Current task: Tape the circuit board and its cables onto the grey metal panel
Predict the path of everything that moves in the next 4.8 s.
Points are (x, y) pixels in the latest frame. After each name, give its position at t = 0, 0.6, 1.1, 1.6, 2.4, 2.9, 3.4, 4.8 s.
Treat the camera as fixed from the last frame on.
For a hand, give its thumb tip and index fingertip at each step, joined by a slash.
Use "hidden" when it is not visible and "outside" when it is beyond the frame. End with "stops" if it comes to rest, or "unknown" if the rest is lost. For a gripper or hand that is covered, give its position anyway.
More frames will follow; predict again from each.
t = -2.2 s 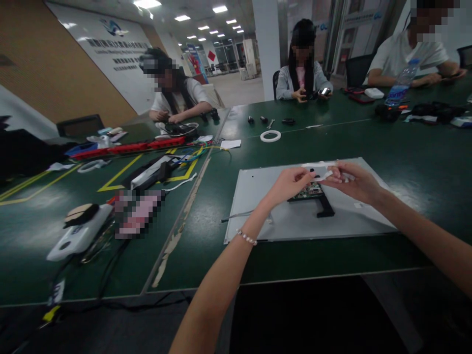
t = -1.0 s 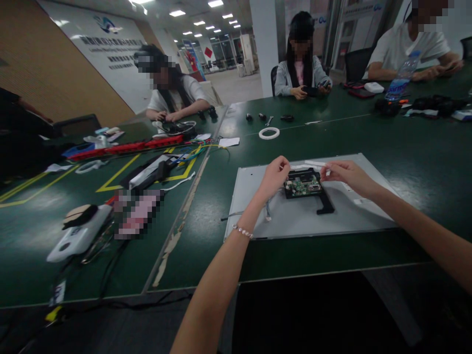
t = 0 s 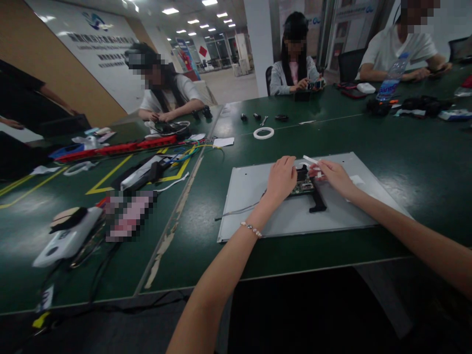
white tape strip: (299, 166) (302, 170) (309, 170) (311, 172) (308, 171) stops
white tape strip: (310, 160) (314, 163) (313, 166) (323, 151) (314, 160) (317, 164) (310, 160) (273, 177)
left hand: (294, 168)/(298, 160) (306, 176)/(307, 171) (306, 177)/(303, 170) (306, 177)/(301, 173) (306, 177)/(299, 172) (305, 177)/(295, 174) (298, 168)/(295, 162) (269, 179)/(271, 178)
right hand: (317, 161)/(311, 168) (317, 165)/(314, 172) (322, 173)/(318, 180) (329, 156)/(323, 162) (320, 164)/(319, 172) (325, 167)/(323, 173) (325, 165)/(320, 168) (280, 191)/(278, 194)

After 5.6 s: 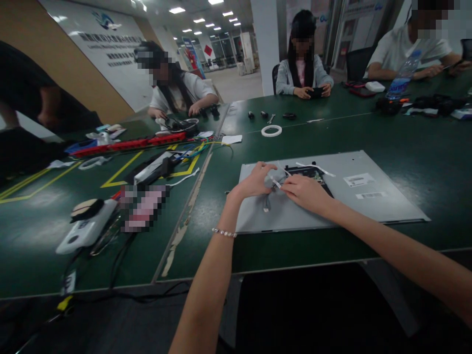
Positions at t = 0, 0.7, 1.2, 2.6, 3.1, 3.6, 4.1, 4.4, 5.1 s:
white tape strip: hidden hidden hidden hidden (310, 160) (324, 163) (321, 186) (327, 180) (328, 192)
left hand: (268, 190)/(278, 170) (272, 188)/(279, 179) (267, 189)/(276, 185) (278, 186)/(280, 182) (286, 196)/(281, 178) (290, 171)/(292, 159) (316, 187)/(318, 188) (318, 187)/(318, 188) (317, 193)/(318, 191)
right hand: (286, 192)/(283, 192) (285, 192)/(285, 192) (285, 191)/(285, 192) (280, 202)/(280, 199) (308, 180)/(303, 183) (340, 186)/(325, 166) (335, 171)/(323, 167) (335, 173)/(326, 170) (335, 187)/(332, 186)

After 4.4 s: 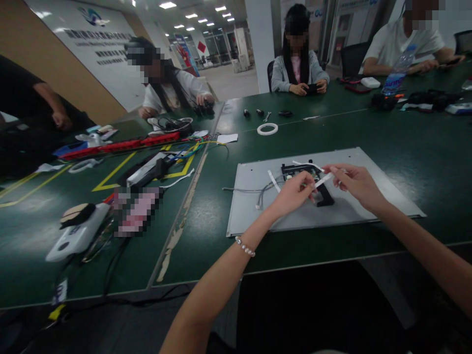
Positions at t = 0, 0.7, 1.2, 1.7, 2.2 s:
white tape strip: (324, 179) (325, 191) stops
left hand: (314, 186)/(315, 188) (314, 192)/(315, 190) (316, 194)/(313, 190) (308, 197)/(304, 198) (278, 166)/(276, 170)
right hand: (331, 171)/(323, 169) (332, 185)/(329, 185) (331, 188)/(332, 184) (348, 183)/(346, 182) (314, 242)/(295, 223)

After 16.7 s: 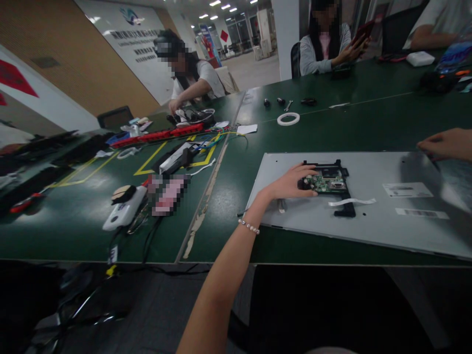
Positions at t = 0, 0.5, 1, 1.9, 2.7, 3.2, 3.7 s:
grey metal panel: (361, 197) (350, 188) (346, 185) stops
white tape strip: (392, 133) (398, 137) (388, 131) (389, 130) (391, 128) (391, 128) (353, 143)
left hand: (317, 197)/(322, 176) (308, 193)/(313, 173) (307, 195)/(313, 173) (307, 196)/(314, 173) (281, 189)/(294, 174) (280, 188)/(294, 174) (293, 164)/(297, 152)
right hand: (417, 146)/(423, 147) (394, 147)/(388, 147) (380, 154)/(377, 145) (381, 153)/(376, 144) (381, 153)/(377, 143) (382, 152)/(377, 143) (362, 148)/(354, 134)

